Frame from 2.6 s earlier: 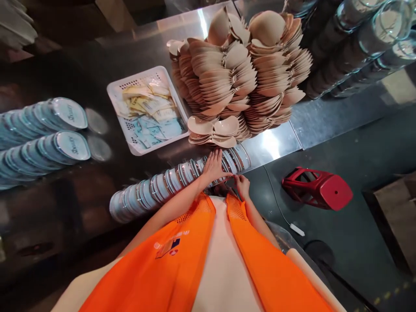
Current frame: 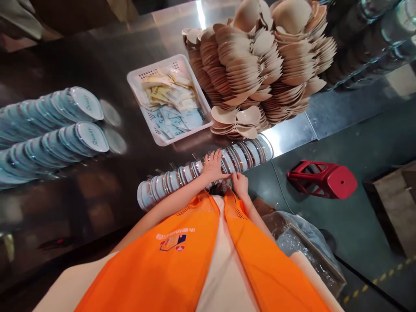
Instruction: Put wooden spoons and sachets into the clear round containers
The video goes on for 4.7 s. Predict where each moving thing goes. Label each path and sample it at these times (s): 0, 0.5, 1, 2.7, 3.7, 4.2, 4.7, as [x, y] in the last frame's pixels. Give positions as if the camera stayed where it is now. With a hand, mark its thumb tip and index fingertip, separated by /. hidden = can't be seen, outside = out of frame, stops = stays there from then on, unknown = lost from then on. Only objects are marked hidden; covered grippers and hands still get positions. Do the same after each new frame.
left hand: [229, 172]/[221, 150] [220, 184]/[217, 156] [218, 179]/[209, 155] [203, 188]/[203, 162] [195, 189]/[185, 161] [191, 191]/[183, 165] [191, 191]/[182, 164]
right hand: [231, 169]/[230, 176] [232, 174]/[231, 179] [222, 181]/[221, 188] [209, 184]/[211, 188] [208, 174]/[208, 182] [196, 185]/[198, 191] [184, 161]/[190, 165]

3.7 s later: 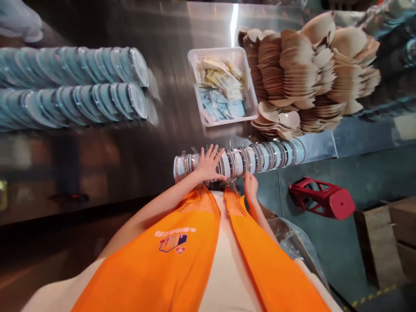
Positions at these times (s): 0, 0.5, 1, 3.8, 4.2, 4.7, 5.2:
left hand: [227, 177]/[224, 148] [221, 178]/[218, 151] [221, 178]/[218, 150] [184, 188]/[189, 168] [185, 188]/[179, 158] [186, 189]/[177, 159] [236, 176]/[236, 154]
right hand: [242, 165]/[239, 173] [223, 173]/[223, 180] [221, 148]/[224, 153] [189, 183]/[191, 185] [190, 184]/[188, 191] [179, 157]/[181, 162] [253, 164]/[251, 159]

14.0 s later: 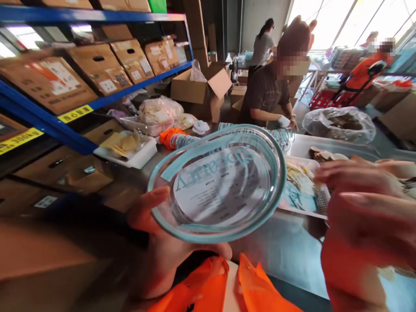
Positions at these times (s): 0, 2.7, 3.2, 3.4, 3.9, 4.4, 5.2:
row of clear round containers: hidden [333, 293] outside outside [301, 267] [296, 252] [306, 255]
beige spoon-shaped cup pair: hidden hidden hidden hidden [372, 244] [365, 237] [364, 278]

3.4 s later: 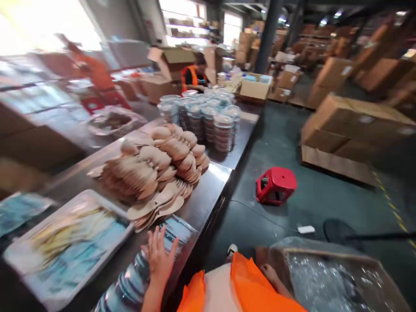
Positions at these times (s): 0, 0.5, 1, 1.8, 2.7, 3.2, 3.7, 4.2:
row of clear round containers: [140, 276] outside outside [84, 311] outside [94, 311] outside outside
beige spoon-shaped cup pair: hidden [151, 198] [149, 197] [142, 240] [186, 250] hidden hidden hidden
beige spoon-shaped cup pair: hidden hidden hidden [151, 201] [151, 201] [151, 201] [154, 199] [143, 234]
small sachet: hidden hidden hidden [98, 249] [175, 253] hidden hidden hidden
left hand: [174, 239]/[164, 227] [147, 279]/[136, 266] [135, 261]/[130, 252] [88, 248]/[101, 247] [164, 240]/[169, 228] [179, 236]/[172, 214] [135, 229]/[136, 226] [109, 231]/[107, 234]

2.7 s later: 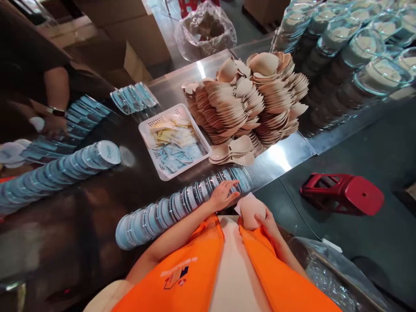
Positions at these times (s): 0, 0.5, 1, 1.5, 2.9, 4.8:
row of clear round containers: [184, 205] [187, 203] [183, 203] [183, 203] [184, 202] [282, 232]
beige spoon-shaped cup pair: [231, 149] [231, 149] [233, 147] [226, 177] hidden hidden
beige spoon-shaped cup pair: hidden hidden hidden [230, 152] [230, 152] [230, 199]
left hand: [239, 192]/[240, 182] [240, 190]/[241, 169] [213, 164]/[214, 162] [194, 152]/[193, 153] [227, 192]/[227, 172] unknown
right hand: [254, 212]/[252, 201] [244, 182]/[243, 172] [222, 153]/[219, 150] [232, 188]/[232, 184] [230, 185]/[229, 175] [226, 185]/[224, 186]

